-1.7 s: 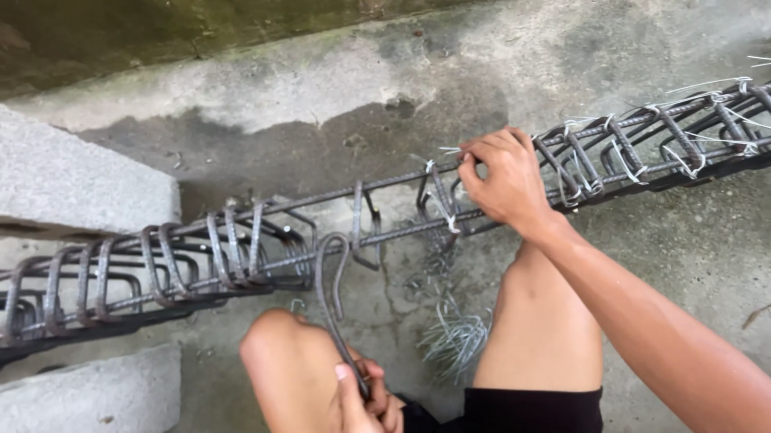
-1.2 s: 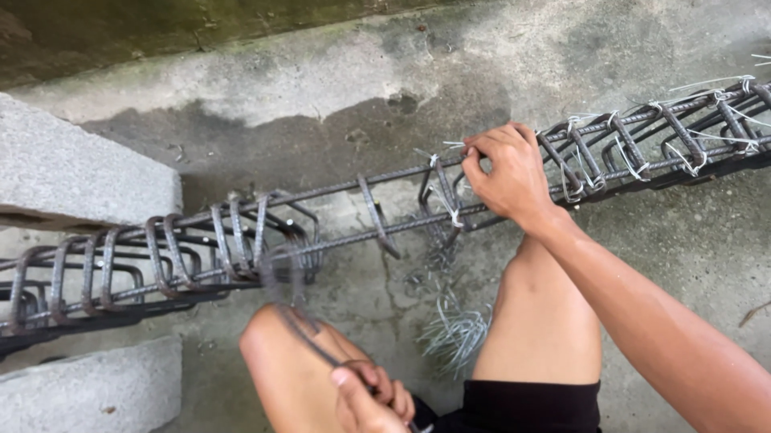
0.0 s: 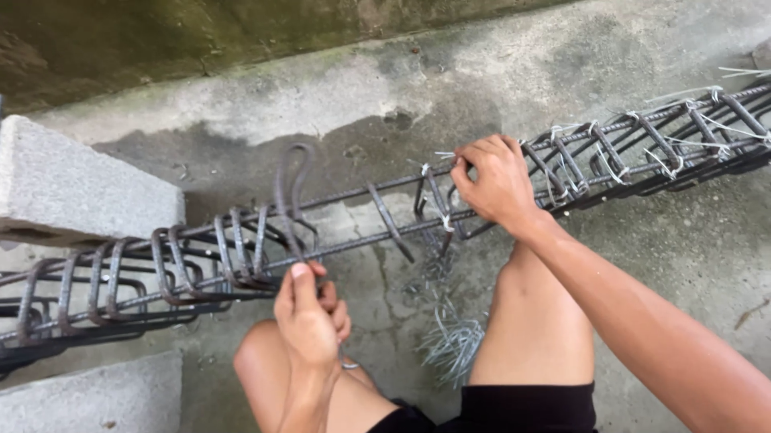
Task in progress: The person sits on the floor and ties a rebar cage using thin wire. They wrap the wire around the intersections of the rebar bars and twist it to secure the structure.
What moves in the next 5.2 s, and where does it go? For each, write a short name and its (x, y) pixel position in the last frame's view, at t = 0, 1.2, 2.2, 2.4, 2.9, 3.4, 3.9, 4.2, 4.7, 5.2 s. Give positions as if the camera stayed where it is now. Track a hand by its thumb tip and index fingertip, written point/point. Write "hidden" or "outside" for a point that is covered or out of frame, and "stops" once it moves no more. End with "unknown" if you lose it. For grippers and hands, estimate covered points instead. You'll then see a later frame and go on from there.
steel rebar tying hook: (300, 255) (355, 349) (370, 353) (375, 355) (388, 339) (382, 334) (374, 345) (373, 353) (392, 351) (405, 346)
left hand: (297, 269)/(319, 274) (371, 377)/(376, 368) (377, 346)/(379, 317) (386, 345)/(387, 327) (389, 334)/(388, 317) (385, 331)/(390, 306) (368, 333)/(371, 308) (369, 335)/(371, 327) (401, 345)/(399, 366) (420, 358)/(422, 352)
right hand: (460, 163)/(459, 157) (459, 164)/(459, 158) (455, 166)/(451, 167) (470, 161)/(456, 169) (427, 322)/(440, 328) (466, 359)/(470, 359) (462, 359)/(470, 357) (456, 347)/(461, 346) (486, 286)/(484, 285) (482, 274)/(482, 280)

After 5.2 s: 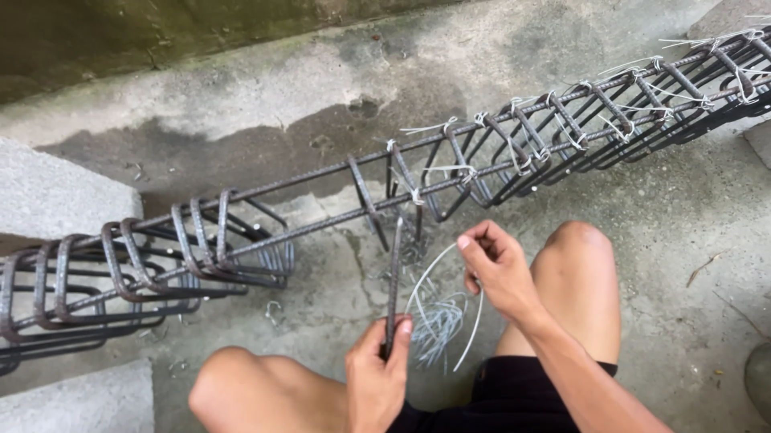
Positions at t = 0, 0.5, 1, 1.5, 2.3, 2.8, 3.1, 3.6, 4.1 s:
steel rebar tying hook: (390, 319) (420, 325) (421, 327) (440, 330) (448, 327) (429, 331) (445, 333) (453, 333) (418, 336)
piece of thin tie wire: (455, 245) (461, 234) (460, 236) (469, 288) (468, 277) (470, 284) (472, 293) (470, 298) (448, 274)
left hand: (406, 329)/(408, 324) (440, 338)/(443, 333) (448, 352)/(450, 347) (459, 355)/(456, 357) (465, 353)/(467, 358) (440, 358)/(447, 367) (454, 360)/(456, 367) (458, 364)/(459, 375) (433, 360)/(439, 364)
right hand: (463, 241)/(463, 247) (469, 213)/(471, 241) (459, 211)/(451, 238) (463, 214)/(462, 239) (486, 229)/(466, 258) (482, 209)/(478, 243) (488, 209)/(487, 245) (483, 213)/(481, 239) (450, 251)/(432, 241)

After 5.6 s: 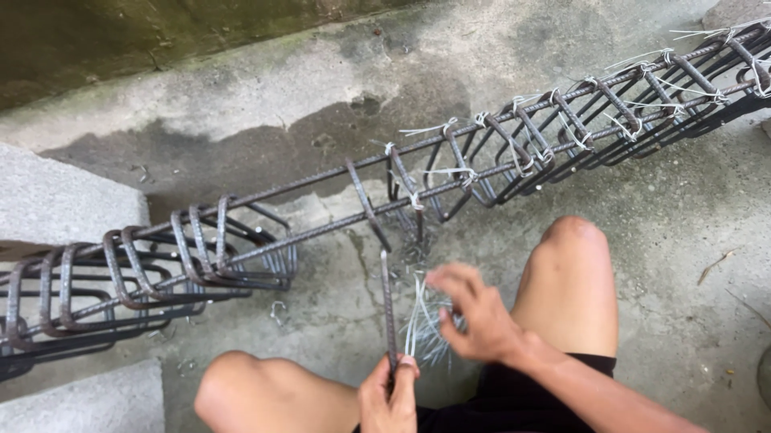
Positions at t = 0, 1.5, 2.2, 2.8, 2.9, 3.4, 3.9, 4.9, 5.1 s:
steel rebar tying hook: (392, 349) (284, 279) (264, 208) (285, 240) (310, 278) (311, 277) (300, 237) (320, 241) (309, 249)
piece of thin tie wire: (417, 313) (504, 284) (509, 277) (510, 278) (512, 275) (508, 278) (511, 274) (476, 274) (472, 272)
left hand: (406, 365)/(413, 368) (266, 303)/(261, 289) (249, 233)/(238, 218) (261, 268)/(243, 257) (291, 301)/(288, 281) (300, 297)/(293, 301) (283, 265)/(265, 259) (292, 269)/(291, 237) (292, 277)/(278, 243)
right hand: (446, 307)/(430, 276) (490, 280)/(479, 296) (498, 271)/(486, 286) (499, 272)/(488, 289) (501, 270)/(490, 286) (496, 274)/(484, 289) (496, 274)/(490, 277) (479, 273)/(464, 272) (473, 272)/(456, 270)

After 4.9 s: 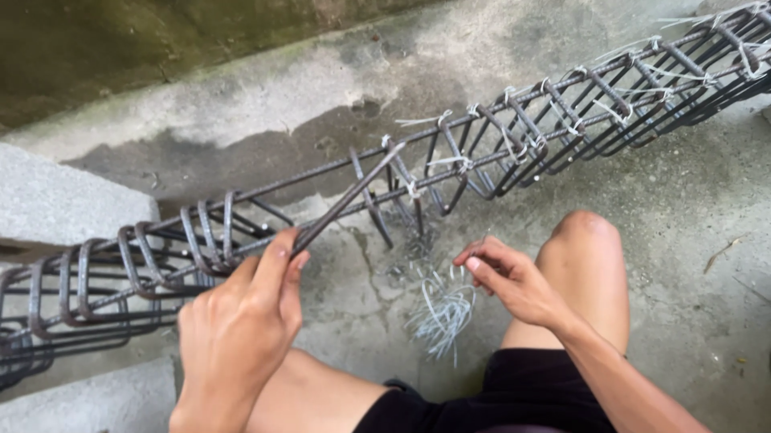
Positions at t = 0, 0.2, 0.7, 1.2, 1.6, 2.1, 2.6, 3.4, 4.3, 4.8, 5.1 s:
steel rebar tying hook: (313, 232) (305, 242) (307, 235) (272, 233) (295, 260) (318, 248) (339, 229) (333, 231) (373, 191) (349, 209) (304, 251)
piece of thin tie wire: (470, 267) (466, 265) (462, 269) (464, 237) (390, 243) (365, 250) (362, 227) (357, 234) (362, 204) (367, 209) (375, 199)
rectangular rebar stirrup: (370, 198) (370, 198) (370, 198) (370, 198) (370, 198) (370, 198) (353, 190) (365, 185) (353, 183) (356, 186) (356, 190)
left hand: (288, 259)/(286, 228) (289, 267)/(276, 236) (296, 253)/(279, 239) (279, 275)/(289, 261) (308, 291)/(313, 281) (355, 283)/(341, 273) (355, 265)/(343, 261) (354, 273)/(346, 271) (373, 220)/(359, 221) (358, 249)/(350, 233) (299, 288)/(296, 265)
right hand: (472, 266)/(459, 266) (466, 265)/(450, 263) (467, 267)/(454, 265) (458, 255)/(450, 241) (399, 249)/(398, 239) (365, 250)/(356, 240) (361, 235)/(366, 200) (366, 219)/(378, 186) (369, 210)/(366, 196) (366, 214)/(371, 202) (363, 213)/(372, 208)

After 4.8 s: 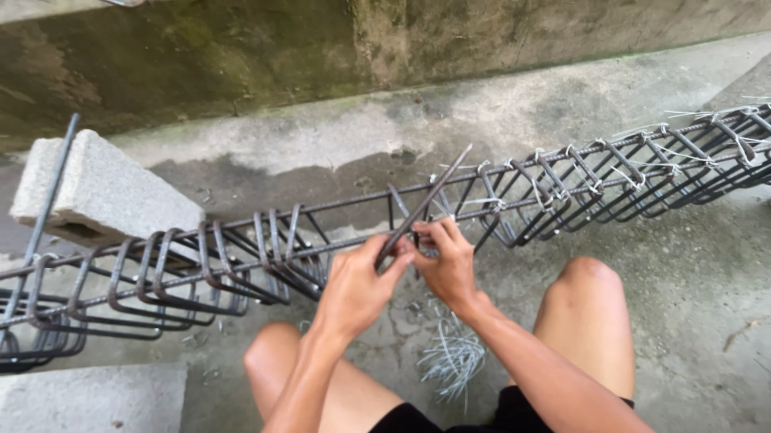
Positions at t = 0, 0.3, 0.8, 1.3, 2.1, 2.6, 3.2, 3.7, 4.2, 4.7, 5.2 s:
steel rebar tying hook: (405, 229) (361, 262) (373, 242) (374, 237) (359, 240) (362, 268) (385, 270) (371, 280) (368, 287) (370, 289) (367, 296)
left hand: (410, 263)/(402, 250) (354, 293)/(351, 274) (375, 259)/(382, 254) (376, 243)/(387, 251) (358, 252)/(358, 250) (347, 293)/(348, 279) (356, 311)/(359, 268) (335, 327)/(354, 273) (338, 331)/(353, 283) (352, 330)/(354, 283) (348, 333)/(350, 290)
right hand: (409, 241)/(415, 230) (407, 239)/(417, 235) (413, 241)/(415, 242) (409, 243)/(414, 240) (412, 246)/(412, 243) (409, 255)/(413, 244) (409, 256)/(417, 250) (413, 258)/(418, 251) (425, 245)/(424, 220) (418, 243)/(397, 205) (424, 232)/(397, 208)

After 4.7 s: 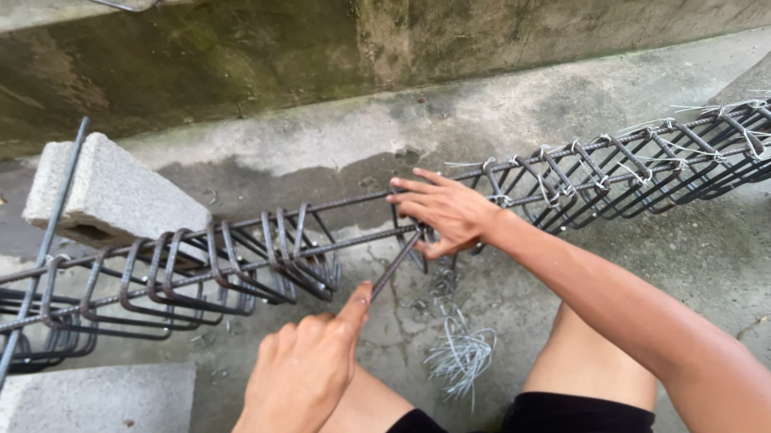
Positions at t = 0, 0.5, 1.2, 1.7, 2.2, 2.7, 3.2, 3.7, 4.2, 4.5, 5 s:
steel rebar tying hook: (373, 293) (370, 300) (363, 307) (375, 274) (395, 270) (385, 321) (389, 334) (388, 337) (381, 343) (390, 349) (401, 346)
piece of thin tie wire: (420, 230) (420, 232) (438, 228) (442, 224) (444, 234) (425, 240) (416, 244) stops
left hand: (356, 334)/(357, 287) (352, 337)/(353, 294) (347, 339)/(349, 302) (366, 292)/(344, 287) (389, 290)/(369, 308) (378, 357)/(388, 348) (386, 372)/(398, 364) (387, 367)/(402, 364) (373, 379)/(395, 370) (397, 377)/(406, 368) (401, 375)/(422, 366)
right hand: (422, 246)/(400, 209) (427, 236)/(400, 212) (433, 236)/(402, 219) (429, 234)/(402, 220) (423, 255)/(398, 221) (414, 272)/(407, 222) (415, 266)/(407, 224) (427, 272)/(413, 233) (433, 270)/(411, 232) (433, 264)/(410, 228) (427, 266)/(410, 226)

